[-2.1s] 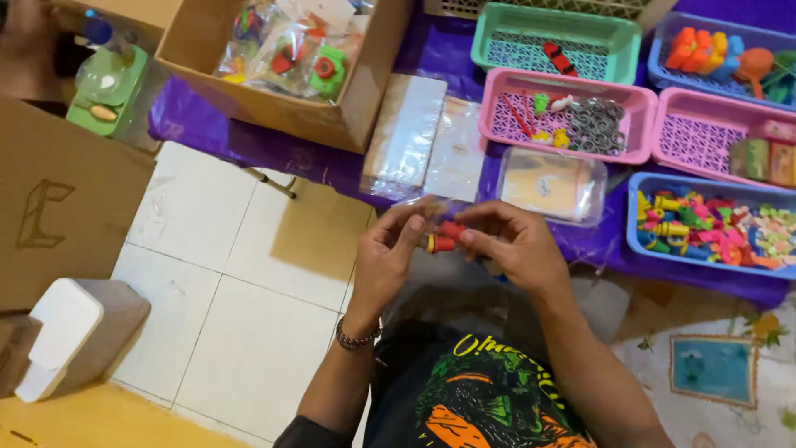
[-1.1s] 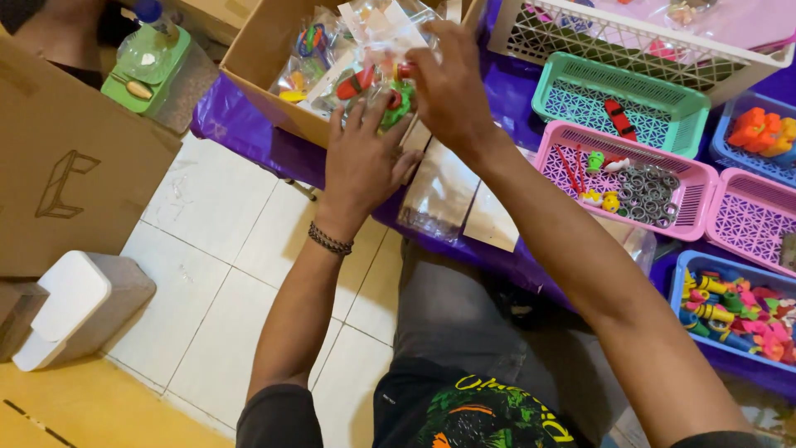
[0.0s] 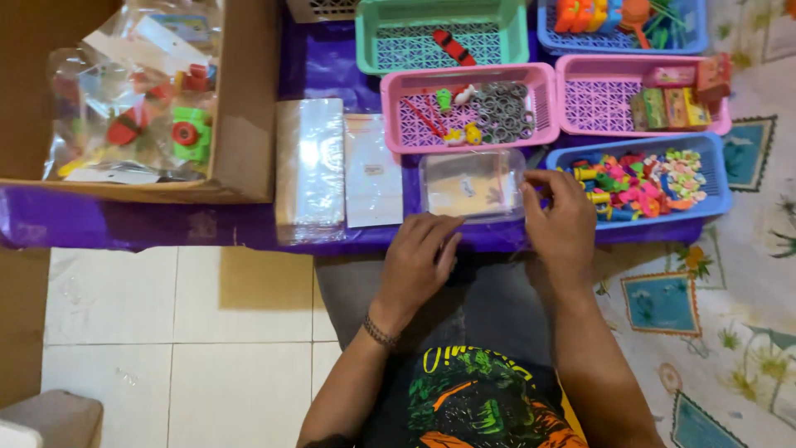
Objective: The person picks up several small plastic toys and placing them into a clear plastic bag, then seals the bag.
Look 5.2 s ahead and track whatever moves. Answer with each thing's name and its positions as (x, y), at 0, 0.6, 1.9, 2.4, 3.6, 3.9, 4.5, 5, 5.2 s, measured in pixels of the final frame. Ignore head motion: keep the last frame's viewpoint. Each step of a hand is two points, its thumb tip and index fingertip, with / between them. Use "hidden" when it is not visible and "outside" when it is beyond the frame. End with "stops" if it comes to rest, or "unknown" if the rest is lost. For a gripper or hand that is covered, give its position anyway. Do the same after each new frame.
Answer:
small clear zip bag: (473, 184) (470, 195) (567, 241) (553, 305) (612, 291) (628, 287) (623, 291) (626, 289) (642, 279)
left hand: (463, 236)/(466, 218) (478, 240)/(480, 232) (481, 244)/(481, 216) (520, 302)/(526, 279) (591, 297)/(604, 282) (612, 296)/(625, 274) (620, 299)/(636, 276) (596, 278)/(606, 267) (605, 274)/(613, 260)
right hand: (523, 185)/(526, 173) (486, 203)/(498, 191) (580, 233)/(621, 205) (580, 299)/(601, 269) (606, 305)/(616, 302) (625, 300)/(631, 292) (612, 295)/(617, 290) (612, 296)/(622, 293) (626, 295)/(638, 290)

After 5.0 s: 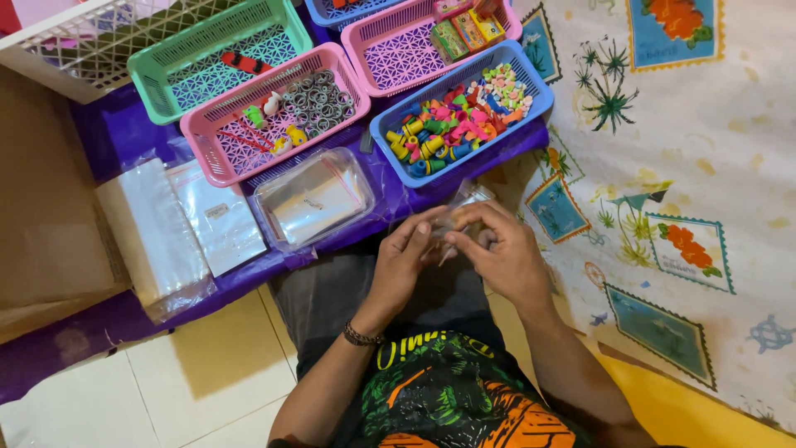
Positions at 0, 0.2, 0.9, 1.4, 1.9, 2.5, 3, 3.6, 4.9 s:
small clear zip bag: (453, 221) (456, 208) (447, 158) (449, 170) (457, 169) (456, 174) (460, 181) stops
tiny pale green toy bead: hidden hidden hidden hidden (506, 130) (488, 144) (427, 206) hidden (420, 202)
tiny pale pink toy bead: hidden hidden hidden hidden hidden hidden (493, 131) (466, 177) hidden
left hand: (427, 224)/(442, 208) (430, 216)/(442, 198) (419, 167)/(435, 142) (410, 180)/(433, 155) (415, 180)/(442, 159) (412, 181)/(436, 162) (414, 182)/(439, 165) stops
right hand: (450, 234)/(458, 227) (454, 228)/(462, 219) (523, 100)/(523, 97) (522, 97)/(516, 91) (511, 134)/(513, 114) (489, 145)/(482, 137) (497, 135)/(495, 121) (486, 157)/(481, 149) (497, 70)/(501, 75)

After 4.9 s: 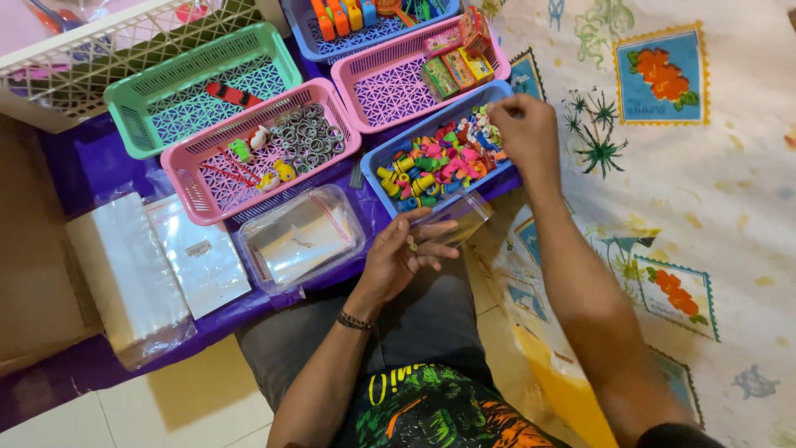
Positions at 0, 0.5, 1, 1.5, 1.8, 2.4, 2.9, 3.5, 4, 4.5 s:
tiny lime green toy bead: (490, 109) (490, 147) (509, 204) (492, 228) (493, 176) (484, 184) (416, 245) stops
tiny pink toy bead: hidden hidden hidden hidden hidden hidden hidden hidden (497, 128) (490, 195)
right hand: (487, 110)/(491, 115) (501, 148)/(497, 151) (523, 203)/(517, 198) (487, 235)/(504, 213) (498, 179)/(496, 172) (493, 190)/(486, 178) (493, 114)/(490, 109) (492, 113)/(491, 117) (502, 135)/(499, 124) (493, 198)/(498, 187)

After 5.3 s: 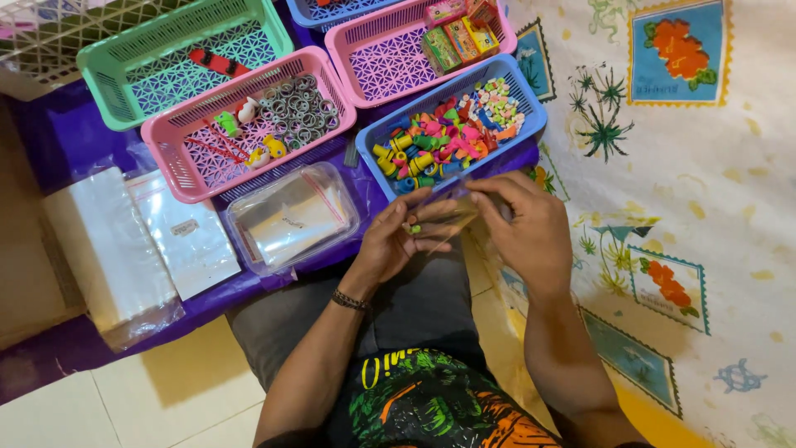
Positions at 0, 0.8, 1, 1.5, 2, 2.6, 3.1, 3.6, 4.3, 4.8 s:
tiny peach toy bead: hidden hidden hidden hidden hidden hidden hidden (498, 99) (456, 181) (436, 198)
left hand: (403, 204)/(432, 188) (418, 211)/(434, 186) (417, 210)/(433, 184) (418, 209)/(433, 183) (409, 200)/(422, 175) (410, 201)/(424, 176) (408, 202)/(424, 178) (394, 196)/(423, 172) (404, 200)/(433, 178) (400, 199)/(431, 180)
right hand: (477, 193)/(465, 184) (527, 113)/(520, 106) (517, 122)/(520, 115) (517, 108)/(508, 104) (513, 124)/(489, 100) (531, 116)/(502, 94) (495, 118)/(494, 113) (499, 102)/(498, 99) (462, 179)/(455, 172) (476, 158)/(469, 150)

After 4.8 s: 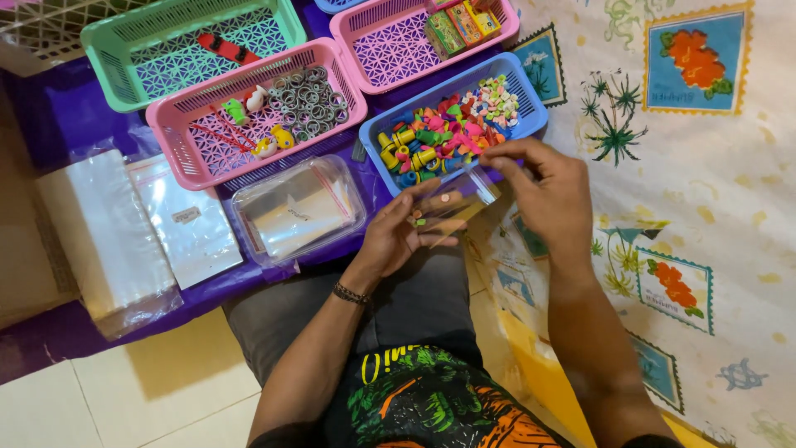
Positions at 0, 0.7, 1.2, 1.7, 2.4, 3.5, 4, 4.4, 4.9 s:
tiny white and pink toy bead: hidden hidden (518, 113) (514, 141) (463, 192) hidden hidden hidden hidden
tiny orange-pink toy bead: hidden hidden hidden hidden hidden hidden (502, 135) (492, 159) (455, 180)
right hand: (489, 158)/(483, 150) (518, 122)/(515, 118) (517, 120)/(522, 101) (514, 145)/(518, 129) (471, 190)/(466, 183) (473, 90)/(473, 94) (509, 142)/(503, 128) (495, 159)/(500, 147) (463, 182)/(454, 177)

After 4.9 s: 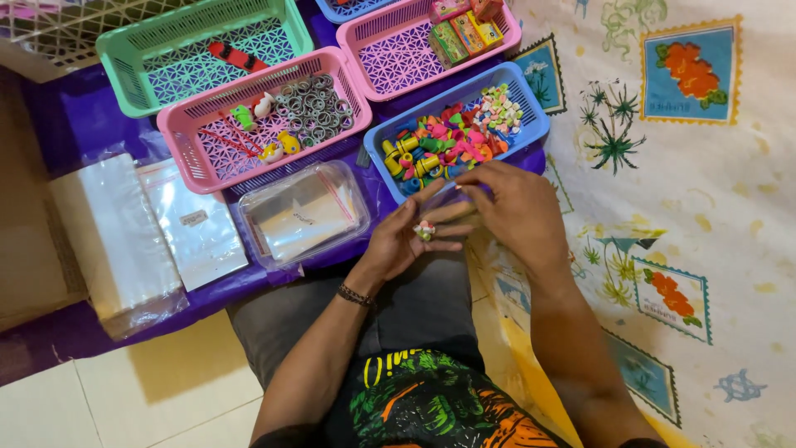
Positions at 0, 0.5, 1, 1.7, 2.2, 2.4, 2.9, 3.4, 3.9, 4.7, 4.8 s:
small clear zip bag: (450, 210) (450, 207) (454, 205) (453, 203) (450, 208) (450, 210) (415, 217) (333, 296) (366, 311) (355, 297) (356, 292)
tiny white and blue toy bead: hidden hidden hidden (501, 128) (473, 189) hidden hidden hidden hidden hidden hidden
left hand: (411, 199)/(444, 181) (406, 196)/(439, 180) (411, 198)/(441, 176) (409, 197)/(442, 177) (414, 202)/(447, 182) (411, 201)/(448, 182) (360, 233)/(392, 183) (309, 347)/(310, 276) (335, 323)/(363, 293) (345, 330)/(352, 284) (360, 338)/(344, 279)
right hand: (466, 187)/(457, 182) (473, 184)/(460, 171) (528, 98)/(524, 91) (505, 129)/(511, 119) (479, 189)/(471, 179) (479, 194)/(466, 185) (443, 218)/(445, 197) (366, 270)/(369, 265) (392, 281)/(390, 279) (390, 267)/(386, 270) (394, 268)/(391, 270)

